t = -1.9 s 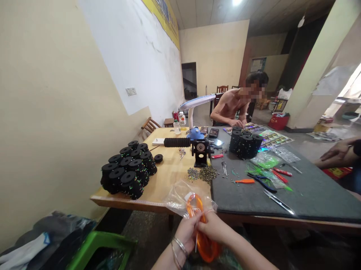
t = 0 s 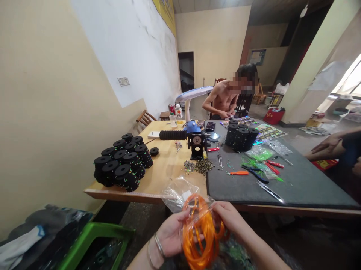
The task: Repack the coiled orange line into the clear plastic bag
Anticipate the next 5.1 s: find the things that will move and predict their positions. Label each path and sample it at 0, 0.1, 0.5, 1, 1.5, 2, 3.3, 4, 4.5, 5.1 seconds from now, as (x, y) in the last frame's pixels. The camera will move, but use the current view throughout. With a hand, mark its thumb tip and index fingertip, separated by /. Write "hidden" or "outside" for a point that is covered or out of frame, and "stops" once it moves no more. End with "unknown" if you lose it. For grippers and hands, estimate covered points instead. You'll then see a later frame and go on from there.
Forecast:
coiled orange line: (200, 234) (200, 231) (200, 211) (200, 199) (200, 178) (187, 183) (170, 172) stops
clear plastic bag: (186, 202) (186, 201) (187, 195) (189, 192) (196, 181) (187, 179) (173, 178) (172, 174) stops
left hand: (193, 209)/(207, 215) (191, 205)/(207, 212) (187, 196)/(201, 202) (186, 192)/(201, 207) (181, 177)/(182, 188) (174, 171)/(182, 171) (171, 187)/(166, 186) (172, 183)/(174, 183) (173, 182)/(174, 181) (172, 185)/(172, 184)
right hand: (210, 205)/(213, 216) (212, 201)/(213, 210) (215, 193)/(213, 200) (216, 185)/(222, 194) (221, 172)/(219, 183) (216, 162)/(215, 172) (216, 233)/(215, 236) (191, 181)/(195, 178) (189, 193)/(188, 196) (217, 234)/(220, 237)

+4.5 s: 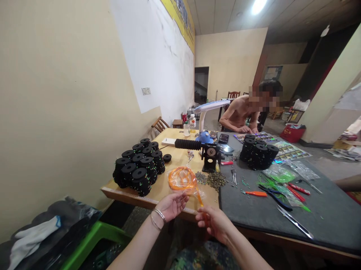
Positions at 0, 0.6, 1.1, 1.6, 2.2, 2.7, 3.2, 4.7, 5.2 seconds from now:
left hand: (184, 193)/(186, 192) (182, 197)/(183, 195) (180, 202)/(180, 205) (180, 208)/(180, 208) (186, 216)/(191, 211) (176, 210)/(179, 212) (177, 193)/(177, 197) (185, 207)/(190, 210) unknown
right hand: (200, 208)/(198, 212) (229, 264)/(232, 269) (232, 236)/(230, 233) (210, 235)/(209, 228) (204, 237)/(202, 234) (196, 202)/(200, 208) (198, 182)/(197, 189) (208, 226)/(202, 226) outside

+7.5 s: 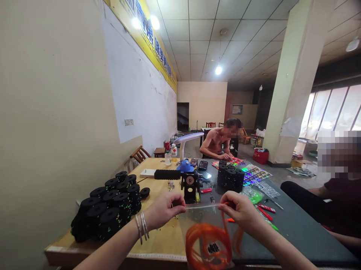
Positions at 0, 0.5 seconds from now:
clear plastic bag: (207, 237) (215, 239)
left hand: (186, 209)/(183, 210) (195, 211)/(190, 214)
right hand: (219, 204)/(223, 209) (236, 214)/(239, 218)

